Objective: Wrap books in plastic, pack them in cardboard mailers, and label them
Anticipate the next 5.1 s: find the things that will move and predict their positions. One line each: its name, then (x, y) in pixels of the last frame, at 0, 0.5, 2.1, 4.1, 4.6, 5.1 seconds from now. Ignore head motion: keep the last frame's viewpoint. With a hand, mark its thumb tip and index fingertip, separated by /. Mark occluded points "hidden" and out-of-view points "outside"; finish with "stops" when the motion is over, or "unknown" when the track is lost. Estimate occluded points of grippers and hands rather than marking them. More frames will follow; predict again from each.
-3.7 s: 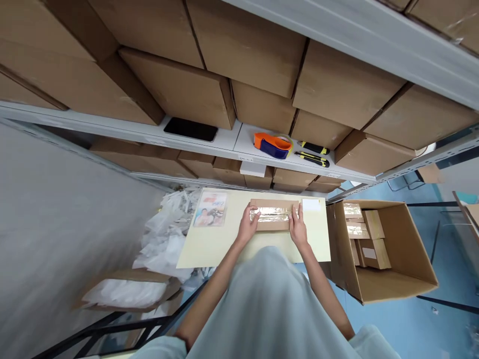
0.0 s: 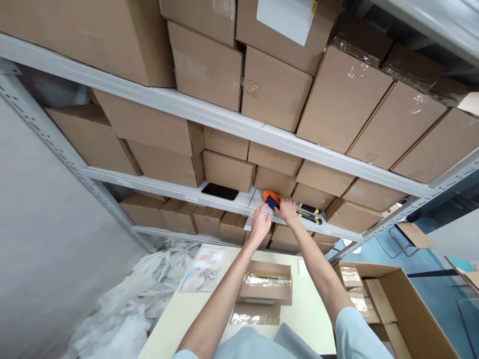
orange and blue tape dispenser: (272, 199) (269, 209) hidden (321, 283) (310, 289) (313, 288)
left hand: (269, 212)/(270, 204) (267, 227)/(266, 221) (239, 276)/(239, 278) (257, 274)/(250, 280) (266, 270)/(252, 281) (250, 280)/(247, 281)
right hand: (276, 208)/(280, 202) (270, 216)/(273, 212) unknown

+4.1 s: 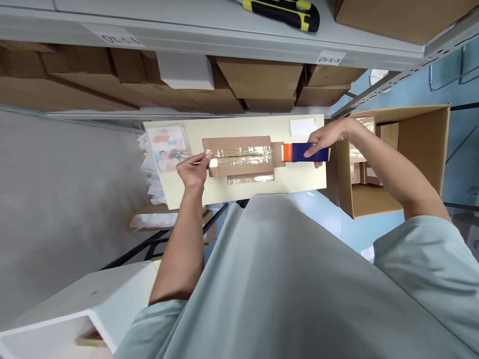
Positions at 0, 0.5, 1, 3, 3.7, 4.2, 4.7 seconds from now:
small brown cardboard box: (239, 159) (239, 159) (239, 159) (242, 162) (231, 154) (230, 156) (228, 166)
orange and blue tape dispenser: (305, 152) (294, 155) (296, 155) outside stops
left hand: (213, 150)/(207, 157) (218, 146)/(208, 159) (209, 157)/(208, 156) (216, 156)/(214, 152) (203, 182)/(204, 178) unknown
right hand: (299, 160)/(311, 157) (289, 168)/(297, 163) (292, 165)/(297, 164) unknown

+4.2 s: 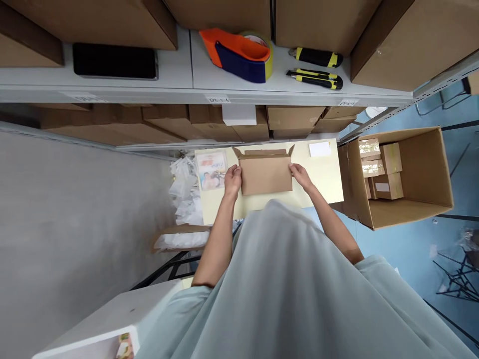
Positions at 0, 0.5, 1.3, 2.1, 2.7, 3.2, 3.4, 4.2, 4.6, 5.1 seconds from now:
small brown cardboard box: (265, 173) (266, 180) (267, 180) (270, 180) (274, 179) stops
plastic-wrapped picture book: (212, 171) (212, 171) (212, 171) (212, 171) (210, 171) (204, 167) (184, 167) (274, 183) (275, 183) (279, 177)
right hand: (290, 162)/(288, 166) (298, 179)/(301, 175) unknown

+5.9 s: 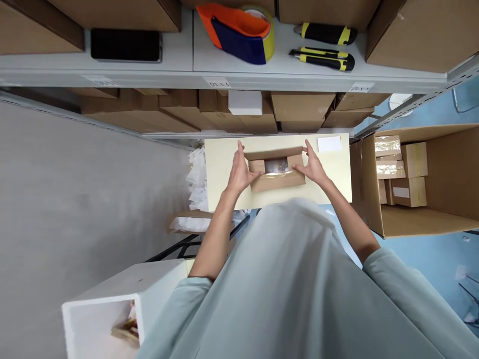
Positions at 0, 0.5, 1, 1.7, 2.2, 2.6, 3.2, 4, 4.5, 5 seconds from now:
small brown cardboard box: (275, 169) (276, 171) (284, 172) (277, 187) stops
orange and blue tape dispenser: (239, 34) (239, 34) (239, 34) (224, 19) (243, 65) (269, 158) (280, 194) (301, 207) (308, 213) (315, 212)
left hand: (266, 171)/(240, 141) (254, 174)/(254, 174) (263, 172)/(263, 175) outside/(206, 18) (230, 117)/(233, 114) (260, 189)/(259, 181) (245, 214)/(247, 200) (264, 247)/(275, 251) (263, 269)/(275, 297) (267, 265)/(280, 268)
right hand: (290, 165)/(300, 142) (300, 168)/(299, 168) (309, 170)/(308, 169) (237, 42)/(235, 25) (241, 91)/(242, 83) (257, 190)/(253, 174) (279, 219)/(280, 209) (305, 223)/(303, 228) (314, 226)/(311, 228) (314, 223)/(312, 223)

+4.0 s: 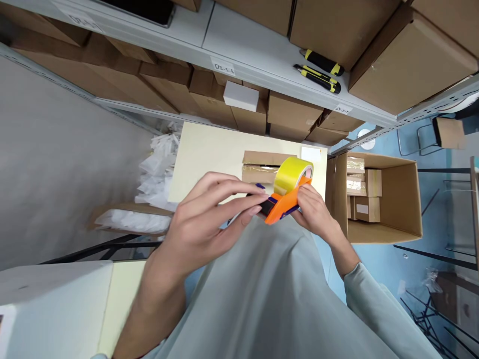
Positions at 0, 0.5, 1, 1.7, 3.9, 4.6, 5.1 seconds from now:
orange and blue tape dispenser: (284, 192) (290, 199) (297, 200) (298, 203) (288, 210) (281, 211) (273, 220)
left hand: (254, 205)/(268, 202) (250, 226)/(273, 220) (254, 223)/(273, 213) (261, 225)/(275, 206) unknown
right hand: (288, 203)/(286, 208) (297, 205)/(293, 210) (296, 204)/(294, 207) (298, 207)/(292, 206) (285, 216)/(286, 218) (279, 217)/(282, 220) (278, 222)/(277, 229)

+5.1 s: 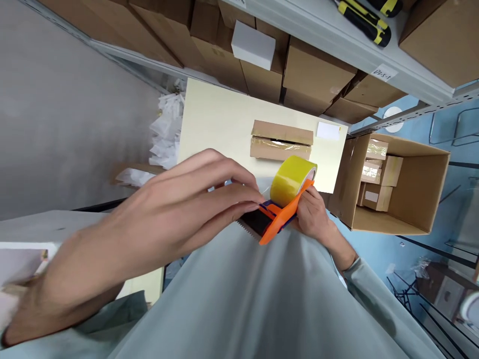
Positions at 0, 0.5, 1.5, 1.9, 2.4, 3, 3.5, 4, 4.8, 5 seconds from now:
orange and blue tape dispenser: (281, 201) (284, 199) (298, 155) (287, 138) (284, 141) (293, 143) (344, 150) (319, 151) outside outside
left hand: (253, 204)/(265, 203) (238, 204)/(260, 211) (228, 141)/(226, 144) (235, 136)/(235, 138) (249, 140)/(248, 141) (260, 139)/(253, 138) (261, 139)/(255, 135) (256, 135)/(247, 135) (239, 30)/outside outside
right hand: (286, 206)/(284, 212) (288, 207)/(286, 212) (294, 163)/(313, 169) (279, 141)/(300, 151) (276, 144)/(295, 151) (284, 147)/(303, 154) (337, 154)/(351, 161) (316, 154)/(319, 155) (259, 12)/outside outside

